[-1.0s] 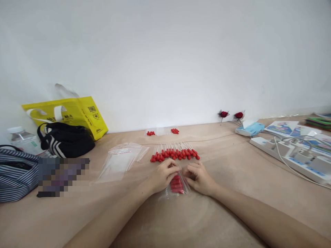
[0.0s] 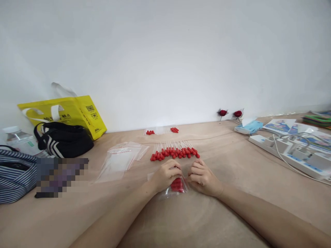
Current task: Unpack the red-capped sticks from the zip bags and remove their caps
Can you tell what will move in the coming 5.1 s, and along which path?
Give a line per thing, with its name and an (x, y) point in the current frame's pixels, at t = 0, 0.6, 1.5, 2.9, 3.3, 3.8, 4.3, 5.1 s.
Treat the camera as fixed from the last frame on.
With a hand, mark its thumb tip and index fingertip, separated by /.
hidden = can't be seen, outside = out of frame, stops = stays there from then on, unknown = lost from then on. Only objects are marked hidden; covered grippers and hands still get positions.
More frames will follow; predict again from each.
clear zip bag: (172, 186) (172, 187) (171, 186) (170, 179) stops
larger bunch of red-capped sticks: (176, 187) (176, 187) (176, 186) (175, 180) (176, 179) (178, 180) (183, 178) (200, 171)
smaller bunch of red-capped sticks: (177, 180) (177, 181) (177, 180) (173, 173) stops
left hand: (181, 174)/(182, 177) (181, 174)/(182, 179) (180, 174)/(181, 179) (164, 183)/(168, 170) (165, 185)/(168, 171) (166, 187)/(171, 173) (166, 188)/(171, 173) (164, 187)/(168, 172)
right hand: (188, 178)/(190, 183) (188, 177)/(191, 183) (185, 176)/(187, 181) (181, 188)/(179, 175) (180, 182)/(178, 178) (182, 189)/(180, 180) (185, 189)/(184, 181) (202, 171)/(202, 169)

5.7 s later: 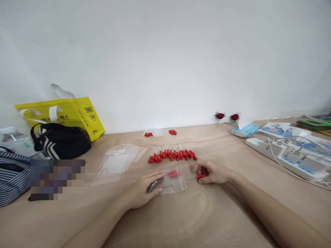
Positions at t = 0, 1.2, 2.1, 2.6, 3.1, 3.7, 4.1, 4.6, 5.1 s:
larger bunch of red-capped sticks: (199, 176) (197, 151) (197, 153) stops
smaller bunch of red-capped sticks: (172, 174) (171, 175) (171, 175) (171, 175) (171, 175) (173, 176) (173, 180) (179, 181) (194, 161)
right hand: (200, 186)/(195, 175) (195, 150)/(195, 152) (200, 151)/(199, 153) (199, 150)/(201, 155) (201, 149)/(201, 153) (175, 179)/(174, 175) (175, 191)/(177, 180) (182, 189)/(182, 181) (196, 162)/(197, 158)

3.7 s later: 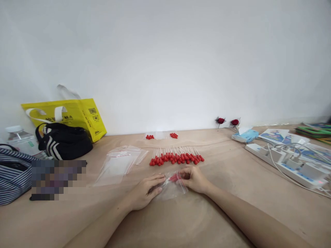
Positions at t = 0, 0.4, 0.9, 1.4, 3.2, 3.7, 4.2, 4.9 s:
clear zip bag: (171, 187) (172, 186) (170, 187) (169, 186) (129, 157) (118, 164) (112, 171) (112, 171)
smaller bunch of red-capped sticks: (174, 178) (175, 183) (180, 184) (196, 165) (200, 156) stops
left hand: (162, 189)/(168, 179) (162, 189)/(167, 178) (161, 191)/(165, 179) (157, 191)/(163, 179) (125, 159)/(122, 156) (129, 167)/(127, 157) (162, 208)/(171, 188) (152, 165)/(154, 161)
right hand: (177, 182)/(176, 178) (177, 194)/(178, 183) (184, 192)/(184, 184) (198, 165)/(199, 162) (198, 154)/(197, 152) (186, 183)/(181, 166) (183, 197)/(175, 177) (183, 189)/(177, 181)

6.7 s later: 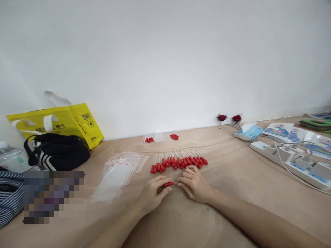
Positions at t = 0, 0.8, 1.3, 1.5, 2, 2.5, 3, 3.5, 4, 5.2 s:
red rubber cap: (168, 185) (170, 186) (170, 187) (164, 184) (152, 180) (154, 178) (151, 182) stops
clear glass stick: (176, 182) (175, 185) (175, 185) (181, 180) (181, 168) (178, 173) (184, 179) stops
red rubber cap: hidden hidden hidden (153, 169) (153, 169) (153, 169) (153, 169) (153, 169) (168, 187) (173, 193)
clear glass stick: hidden hidden hidden hidden hidden hidden (155, 158) (155, 158) (179, 183) (179, 192)
left hand: (170, 187)/(174, 182) (168, 188)/(171, 190) (168, 188)/(173, 190) (164, 186)/(167, 191) (154, 182)/(157, 178) (158, 180)/(151, 179) (156, 171)/(153, 170) (151, 166)/(151, 168) (163, 189)/(165, 189) (170, 194)/(174, 195)
right hand: (180, 184)/(177, 183) (177, 187)/(177, 188) (178, 188)/(180, 191) (185, 181)/(185, 186) (191, 176)/(181, 170) (182, 182)/(179, 186) (183, 184)/(178, 181) (188, 179)/(184, 178) (183, 189)/(178, 175) (184, 191)/(176, 192)

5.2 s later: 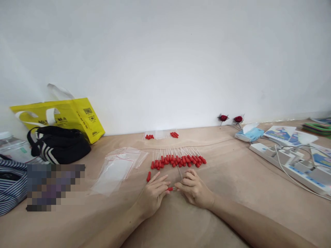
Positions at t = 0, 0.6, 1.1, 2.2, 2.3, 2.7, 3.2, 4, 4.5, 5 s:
red rubber cap: (170, 189) (170, 190) (141, 170) (145, 176) stops
clear glass stick: (176, 189) (176, 189) (181, 171) stops
red rubber cap: hidden (153, 165) (153, 165) (153, 164) (153, 164) (150, 160) (163, 181) (171, 187) (172, 189) (167, 186)
clear glass stick: hidden hidden (154, 155) (154, 155) (154, 155) (154, 153) (176, 174) (176, 187) (177, 188) (181, 183)
left hand: (168, 190)/(171, 192) (166, 191)/(170, 194) (145, 171)/(146, 168) (155, 168)/(150, 168) (156, 167)/(150, 169) (151, 163)/(147, 168) (162, 184)/(162, 183) (171, 188)/(174, 187) (169, 189)/(173, 191) (166, 187)/(169, 188)
right hand: (181, 188)/(174, 188) (181, 190)/(173, 188) (189, 178)/(179, 170) (184, 194)/(178, 174) (183, 192)/(178, 175) (181, 192)/(178, 173) (184, 183)/(180, 176) (179, 188)/(172, 185) (181, 189)/(177, 189) (186, 183)/(181, 183)

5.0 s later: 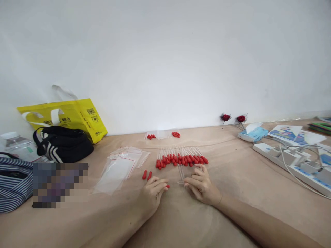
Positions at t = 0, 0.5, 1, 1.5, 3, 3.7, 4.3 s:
red rubber cap: (168, 186) (143, 169) (142, 172) hidden (145, 175) stops
clear glass stick: (182, 183) (186, 169) (185, 171) (184, 174) stops
red rubber cap: (157, 164) (157, 164) (157, 164) (158, 163) (171, 189) (171, 190) (135, 168)
clear glass stick: hidden (158, 155) (158, 155) (159, 154) (175, 188) (177, 190) (190, 170)
left hand: (167, 187)/(170, 188) (144, 171)/(144, 165) (148, 169)/(148, 170) (159, 162)/(156, 166) (170, 190)/(174, 188) (166, 189)/(170, 193) (137, 171)/(137, 167)
right hand: (187, 183)/(182, 183) (191, 174)/(185, 173) (185, 177)/(181, 178) (190, 172)/(188, 175) (178, 193)/(175, 190) (183, 191)/(179, 193) (196, 174)/(192, 174)

